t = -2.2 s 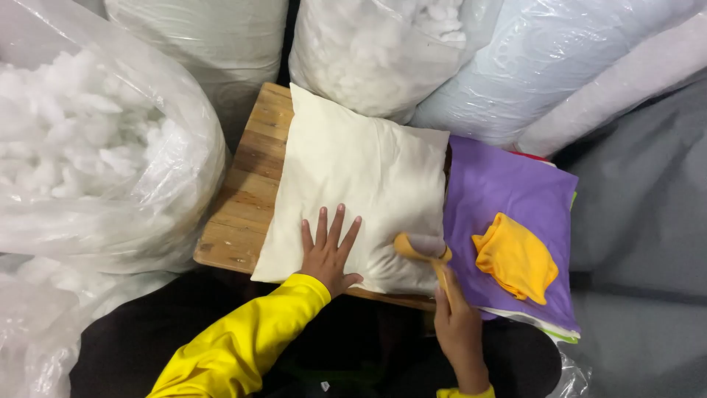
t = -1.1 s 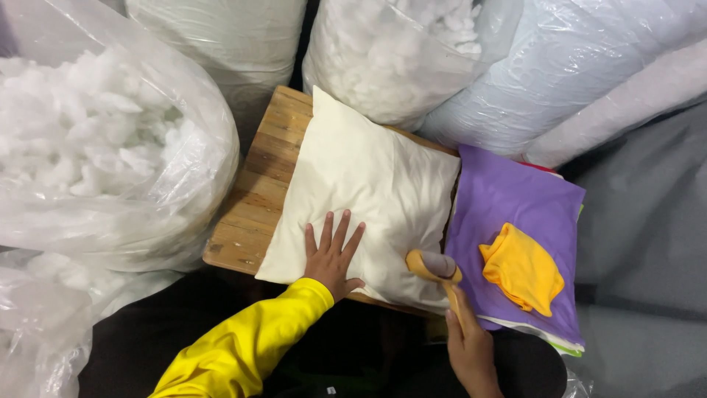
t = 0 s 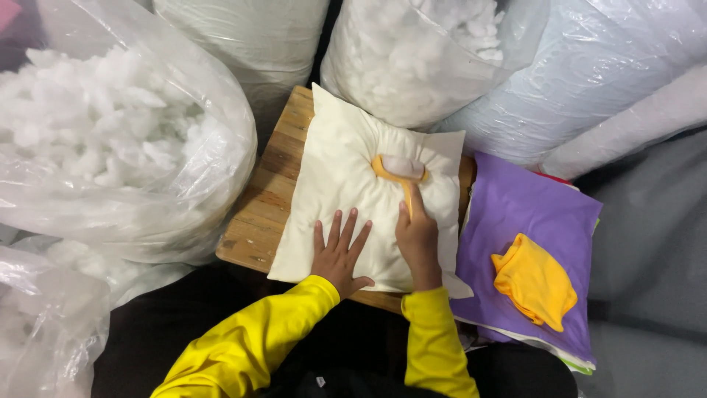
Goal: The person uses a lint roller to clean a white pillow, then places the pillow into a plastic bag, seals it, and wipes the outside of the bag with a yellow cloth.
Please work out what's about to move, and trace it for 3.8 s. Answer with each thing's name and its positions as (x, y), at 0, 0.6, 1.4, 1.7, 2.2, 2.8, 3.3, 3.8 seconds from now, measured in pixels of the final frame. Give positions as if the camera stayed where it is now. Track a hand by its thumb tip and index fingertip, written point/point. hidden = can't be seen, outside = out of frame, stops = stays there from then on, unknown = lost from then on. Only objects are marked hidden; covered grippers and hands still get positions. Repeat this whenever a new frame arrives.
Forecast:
white pillow: (373, 197) (373, 196) (375, 201) (376, 202) (382, 201) (456, 272) (390, 218) (396, 214)
lint roller with orange handle: (402, 175) (434, 267) (390, 177) (412, 262) (433, 277) (683, 351) (530, 155) (381, 184)
left hand: (371, 283)/(371, 222) (375, 288)/(359, 218) (374, 287)/(355, 216) (373, 289)/(353, 218) (301, 256)/(297, 198) (279, 226)/(284, 205) (339, 180)/(319, 138) (351, 225)/(317, 180)
right hand: (401, 204)/(411, 180) (446, 316)/(449, 285) (390, 207)/(397, 181) (419, 307)/(422, 275) (452, 307)/(455, 276) (580, 327)/(598, 321) (497, 175)/(491, 178) (380, 215)/(380, 187)

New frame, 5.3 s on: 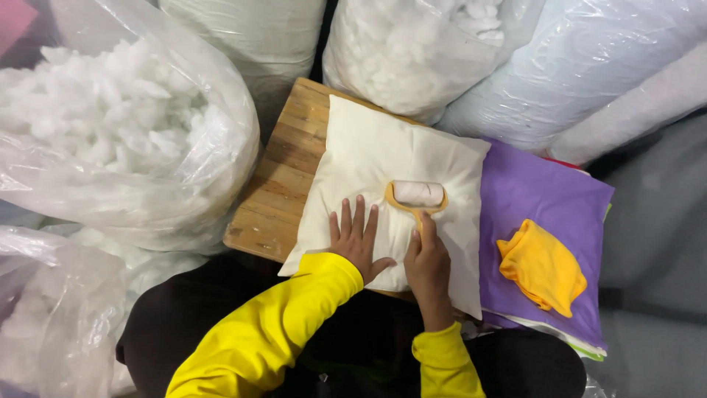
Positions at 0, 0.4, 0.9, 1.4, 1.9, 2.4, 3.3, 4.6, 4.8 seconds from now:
lint roller with orange handle: (416, 202) (410, 147) (412, 177) (417, 235) (425, 265) (449, 224) (458, 252) (404, 172) (414, 216)
left hand: (394, 262)/(375, 206) (398, 284)/(377, 206) (393, 282)/(378, 207) (391, 282)/(375, 207) stops
right hand: (416, 231)/(423, 212) (404, 168)/(410, 153) (407, 202)/(413, 184) (414, 269)/(421, 245) (430, 306)/(432, 279) (456, 252)/(458, 231) (468, 285)/(468, 259) (406, 197)/(409, 176) (420, 245)/(421, 221)

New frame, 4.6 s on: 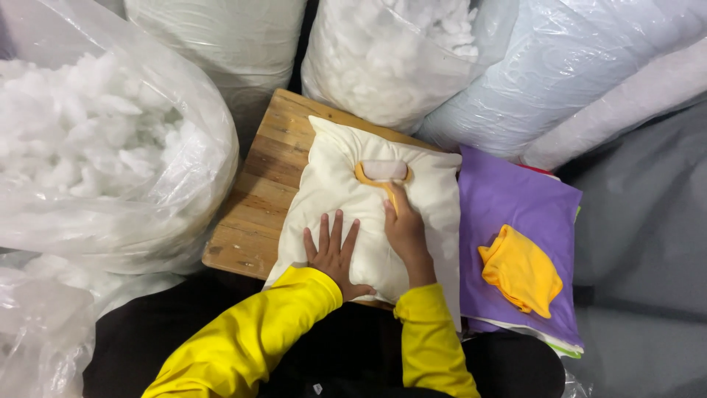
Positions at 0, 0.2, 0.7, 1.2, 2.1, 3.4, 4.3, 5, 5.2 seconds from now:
white pillow: (373, 216) (371, 214) (377, 216) (378, 210) (375, 214) (375, 209) (372, 211) (367, 216) (361, 224)
lint roller with orange handle: (384, 177) (395, 221) (445, 287) (337, 250) (345, 252) (328, 200) (368, 197) (440, 236) (459, 233)
left hand: (373, 291)/(357, 222) (370, 291)/(354, 221) (345, 245)/(341, 220) (296, 231)/(289, 236) (293, 230)/(290, 242) (302, 219)/(295, 191) (309, 209)/(295, 197) (302, 224)/(292, 210) (308, 211)/(282, 179)
right hand: (387, 202)/(390, 181) (402, 249)/(402, 225) (477, 298)/(461, 285) (359, 269)/(354, 250) (371, 267)/(368, 252) (358, 201)/(354, 196) (399, 200)/(395, 192) (469, 242)/(466, 239) (499, 245)/(492, 251)

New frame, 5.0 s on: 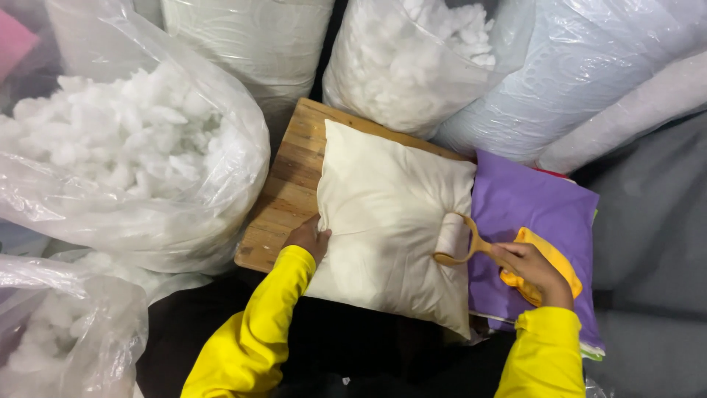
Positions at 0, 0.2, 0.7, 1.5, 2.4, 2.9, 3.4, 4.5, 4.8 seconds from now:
lint roller with orange handle: (462, 240) (481, 239) (348, 170) (449, 191) (461, 186) (464, 295) (416, 162) (391, 164) (389, 158)
left hand: (331, 228)/(320, 215) (341, 215)/(314, 186) (358, 242)/(325, 197) (351, 235)/(330, 189) (347, 232)/(332, 191) (347, 234)/(327, 190) (349, 234)/(330, 188) (348, 230)/(330, 189) (349, 228)/(328, 189)
right hand: (492, 246)/(487, 243) (521, 248)/(514, 254) (377, 173)/(375, 170) (481, 198)/(479, 194) (485, 196)/(482, 193) (476, 329)/(466, 302) (415, 183)/(421, 165) (389, 184)/(393, 170) (391, 177)/(394, 163)

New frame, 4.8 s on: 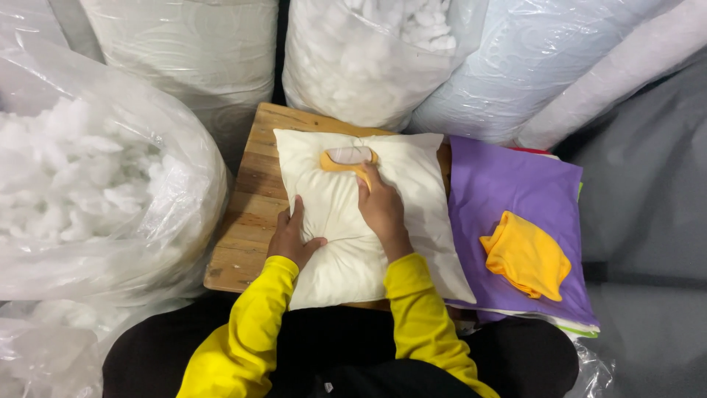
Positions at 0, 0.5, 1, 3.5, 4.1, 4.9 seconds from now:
lint roller with orange handle: (350, 161) (414, 286) (423, 197) (514, 218) stops
clear empty plastic bag: hidden hidden hidden (629, 345) (518, 176) (472, 223)
left hand: (322, 238)/(297, 198) (325, 243)/(296, 199) (355, 277)/(330, 209) (403, 238)/(404, 207) (411, 228)/(410, 213) (422, 246)/(422, 236)
right hand: (361, 178)/(363, 163) (438, 314)/(428, 288) (429, 222)/(434, 203) (667, 329)/(685, 341) (414, 273)/(437, 270) (422, 257)/(432, 246)

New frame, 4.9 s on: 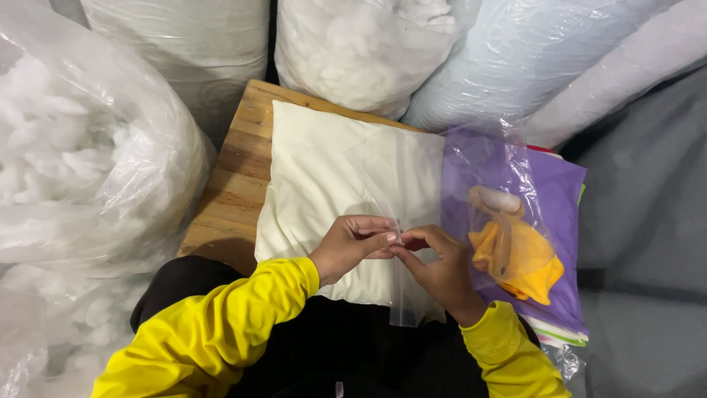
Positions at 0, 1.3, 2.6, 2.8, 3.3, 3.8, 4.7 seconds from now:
white pillow: (353, 208) (353, 208) (353, 208) (346, 206) (378, 219) (499, 238) (434, 252)
clear empty plastic bag: (447, 216) (409, 204) (274, 75) (293, 89) (280, 99) (293, 138) (286, 149)
left hand: (394, 237)/(397, 227) (373, 205)/(366, 198) (306, 176)/(317, 153) (311, 181)/(323, 155) (305, 193)/(309, 168) (335, 223)/(324, 173) (351, 224)/(348, 212)
right hand: (391, 248)/(402, 237) (408, 254)/(411, 256) (350, 204)/(405, 173) (347, 201)/(424, 169) (437, 205)/(455, 187) (561, 237)/(579, 212) (417, 212)/(422, 210)

